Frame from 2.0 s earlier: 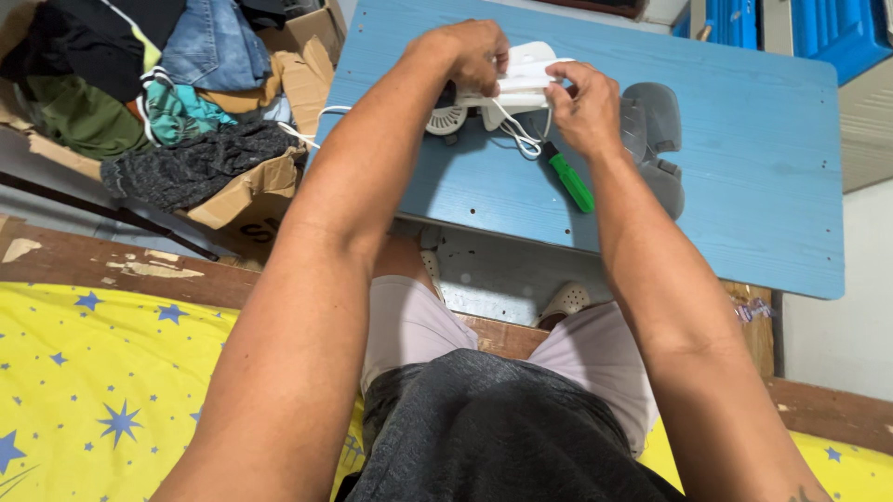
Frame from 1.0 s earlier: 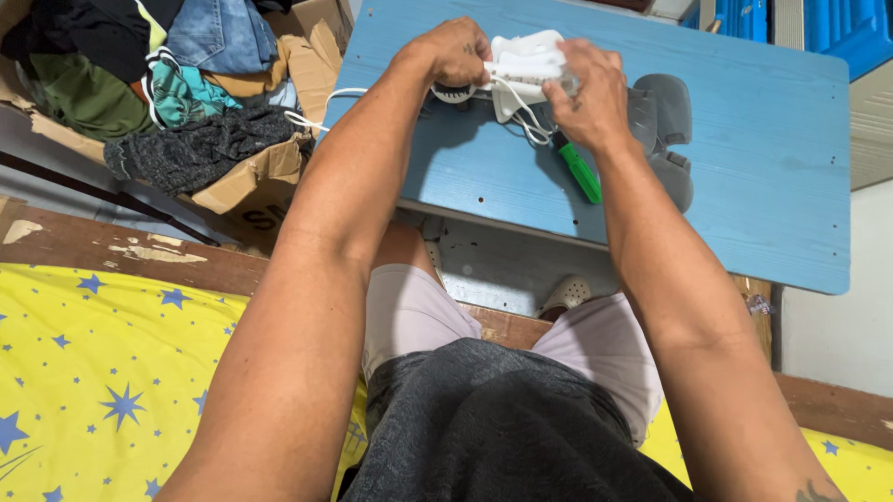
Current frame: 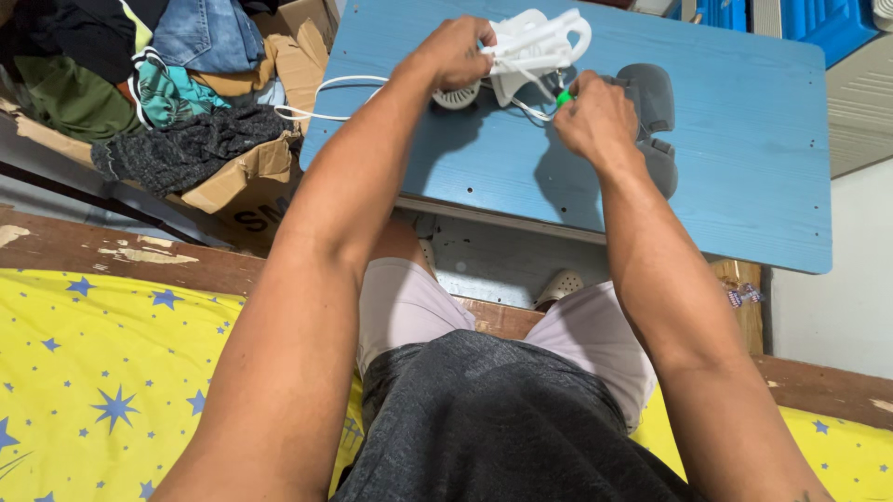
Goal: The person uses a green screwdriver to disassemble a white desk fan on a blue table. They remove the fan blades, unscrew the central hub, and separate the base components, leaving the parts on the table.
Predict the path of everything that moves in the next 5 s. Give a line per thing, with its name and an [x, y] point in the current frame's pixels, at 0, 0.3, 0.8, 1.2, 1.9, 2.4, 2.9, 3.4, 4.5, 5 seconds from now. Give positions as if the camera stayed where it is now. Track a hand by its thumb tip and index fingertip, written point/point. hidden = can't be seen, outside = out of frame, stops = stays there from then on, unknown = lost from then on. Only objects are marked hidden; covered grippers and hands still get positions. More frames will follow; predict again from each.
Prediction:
white desk fan: [505, 59] [496, 59] [494, 59] [493, 59] [495, 69] [491, 71] stops
green screwdriver: [565, 99] [565, 85] [539, 100] [549, 88] [528, 81] [512, 53] [504, 40] [494, 52] stops
left hand: [489, 62]/[488, 46] [483, 51]/[485, 47] [480, 49]/[481, 44] [478, 96]/[480, 46] [483, 109]/[489, 61] stops
right hand: [570, 111]/[574, 98] [569, 103]/[574, 82] [547, 112]/[545, 93] [558, 105]/[559, 82] [533, 84]/[544, 58] [522, 40]/[536, 23] [510, 41]/[523, 8] [502, 23]/[516, 10] [507, 31]/[523, 7] [508, 30]/[530, 15]

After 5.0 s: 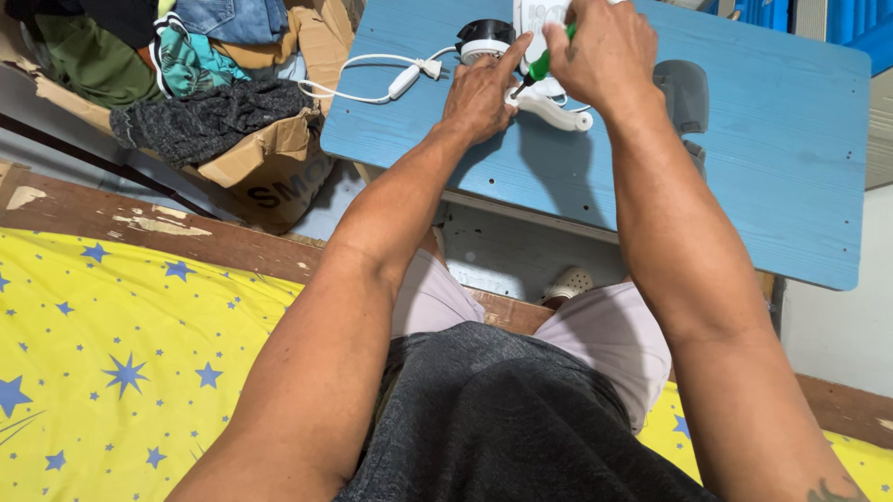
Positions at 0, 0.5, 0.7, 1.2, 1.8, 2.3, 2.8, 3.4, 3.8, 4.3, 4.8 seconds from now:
green screwdriver: [544, 63] [548, 66] [549, 61] [552, 55] [553, 57] [552, 60] [571, 48] [608, 34] [637, 69] [589, 120] [585, 119]
left hand: [515, 111]/[528, 34] [516, 111]/[531, 33] [514, 111]/[528, 32] [516, 107]/[531, 28] [516, 104]/[531, 22] [517, 101]/[536, 23] [517, 96]/[535, 28] [521, 87]/[512, 59] [543, 86]/[525, 93] [554, 131]/[539, 130] [553, 123]/[543, 122]
right hand: [552, 35]/[575, 21] [556, 40]/[582, 23] [553, 43]/[575, 17] [552, 38]/[573, 15] [557, 41]/[579, 22] [559, 37]/[579, 26] [598, 22]/[603, 20] [643, 14]/[655, 31] [666, 79]/[657, 78] [582, 140]/[599, 124] [572, 134]/[586, 126]

